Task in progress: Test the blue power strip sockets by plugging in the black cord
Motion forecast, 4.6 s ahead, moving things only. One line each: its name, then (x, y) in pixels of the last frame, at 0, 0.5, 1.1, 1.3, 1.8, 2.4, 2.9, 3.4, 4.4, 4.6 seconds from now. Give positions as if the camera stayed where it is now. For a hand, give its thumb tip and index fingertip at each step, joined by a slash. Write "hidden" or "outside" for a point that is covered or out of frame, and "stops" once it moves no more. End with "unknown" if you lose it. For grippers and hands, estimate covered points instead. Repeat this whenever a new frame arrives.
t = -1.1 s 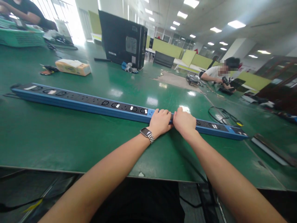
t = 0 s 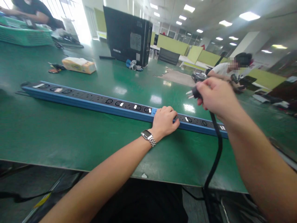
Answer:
black power cord with plug: (220, 141) (192, 145) (159, 105) (153, 126) (170, 142) (173, 149) (168, 143) (170, 146) (171, 149) (170, 147)
left hand: (177, 117)/(175, 115) (152, 103)/(152, 107) (160, 90)/(162, 100) (118, 66)/(131, 79) (151, 103)/(149, 118) (158, 106)/(159, 119) (150, 102)/(152, 112) (155, 105)/(154, 115) (159, 109)/(159, 121) (155, 98)/(157, 109)
right hand: (196, 81)/(195, 89) (162, 103)/(164, 109) (155, 110)/(160, 100) (170, 173)/(161, 166) (221, 119)/(220, 128) (206, 125)/(206, 130) (199, 127)/(200, 132) stops

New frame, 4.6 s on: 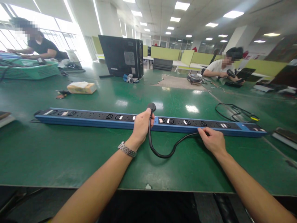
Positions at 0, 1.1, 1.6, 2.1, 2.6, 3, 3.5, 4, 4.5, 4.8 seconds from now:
black power cord with plug: (172, 153) (159, 159) (157, 157) (150, 143) (150, 163) (153, 165) (153, 167) (155, 168) (156, 166) (176, 156)
left hand: (150, 108)/(153, 118) (126, 112)/(123, 120) (127, 115)/(123, 124) (87, 104)/(88, 112) (116, 112)/(112, 122) (125, 112)/(121, 121) (127, 116)/(125, 125) (127, 117)/(126, 125) (125, 111)/(128, 119) (149, 117)/(150, 127)
right hand: (199, 129)/(200, 134) (186, 140)/(192, 148) (186, 140)/(192, 148) (182, 143)/(184, 147) (178, 145)/(183, 151) (181, 144)/(186, 152) (181, 143)/(186, 150) (184, 138)/(188, 146) (185, 138)/(189, 146) (212, 131)/(215, 138)

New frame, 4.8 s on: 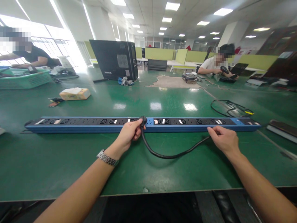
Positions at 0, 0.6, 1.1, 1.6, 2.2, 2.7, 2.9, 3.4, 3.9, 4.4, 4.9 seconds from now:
black power cord with plug: (173, 157) (179, 153) (179, 154) (177, 155) (161, 159) (179, 152) (188, 154) (195, 147) (197, 146) (202, 144) (199, 146)
left hand: (143, 119)/(145, 129) (151, 117)/(145, 125) (151, 119)/(144, 128) (146, 115)/(145, 117) (145, 118)/(145, 118) stops
right hand: (208, 129)/(212, 135) (212, 129)/(215, 136) (212, 129)/(215, 136) (213, 127)/(215, 130) (142, 122)/(145, 130) (173, 107)/(176, 118) (182, 115)/(187, 123) (185, 115)/(188, 122) (183, 116)/(184, 120) (179, 119)/(183, 123) (178, 119)/(181, 124)

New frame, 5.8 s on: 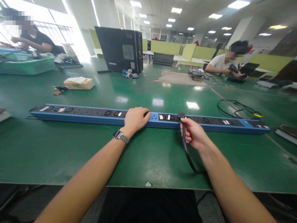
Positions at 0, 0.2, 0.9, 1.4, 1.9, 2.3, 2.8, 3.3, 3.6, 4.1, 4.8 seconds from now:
black power cord with plug: (187, 153) (203, 147) (187, 153) (184, 154) (270, 164) (261, 160) (265, 158) (261, 158) (253, 163) (263, 148) (279, 155)
right hand: (181, 119)/(183, 127) (184, 117)/(187, 125) (183, 120)/(179, 127) (192, 112)/(189, 113) (227, 122)/(228, 129) (221, 119)/(223, 126) (220, 118)/(223, 126) (219, 118)/(221, 127) (215, 121)/(220, 126) (238, 102)/(239, 111) (239, 118)/(242, 120)

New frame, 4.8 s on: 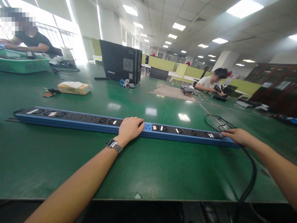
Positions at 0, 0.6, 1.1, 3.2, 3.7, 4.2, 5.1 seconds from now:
black power cord with plug: (254, 167) (257, 171) (256, 171) (269, 175) (272, 173) (265, 172) (250, 170)
right hand: (222, 133)/(225, 135) (221, 134)/(226, 135) (220, 134)/(226, 134) (225, 134)/(232, 135) (233, 125)/(238, 129) unknown

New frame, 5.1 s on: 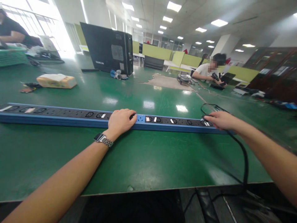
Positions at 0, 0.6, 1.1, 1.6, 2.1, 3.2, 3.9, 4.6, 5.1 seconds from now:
black power cord with plug: (245, 155) (237, 161) (232, 154) (219, 153) (197, 152) (196, 156) (188, 144) (172, 147) (160, 158)
left hand: (137, 115)/(136, 114) (137, 115)/(136, 115) (137, 115)/(136, 115) (137, 115)/(136, 114) (137, 115)/(136, 115) (137, 115)/(137, 114) (167, 124)/(165, 131) (145, 97)/(148, 105) (141, 114)/(140, 123)
right hand: (205, 117)/(209, 123) (197, 121)/(202, 125) (194, 114)/(199, 121) (183, 116)/(184, 118) (167, 117)/(166, 118) (163, 117)/(164, 119) (171, 114)/(172, 120) (171, 113)/(171, 119) (169, 115)/(169, 117)

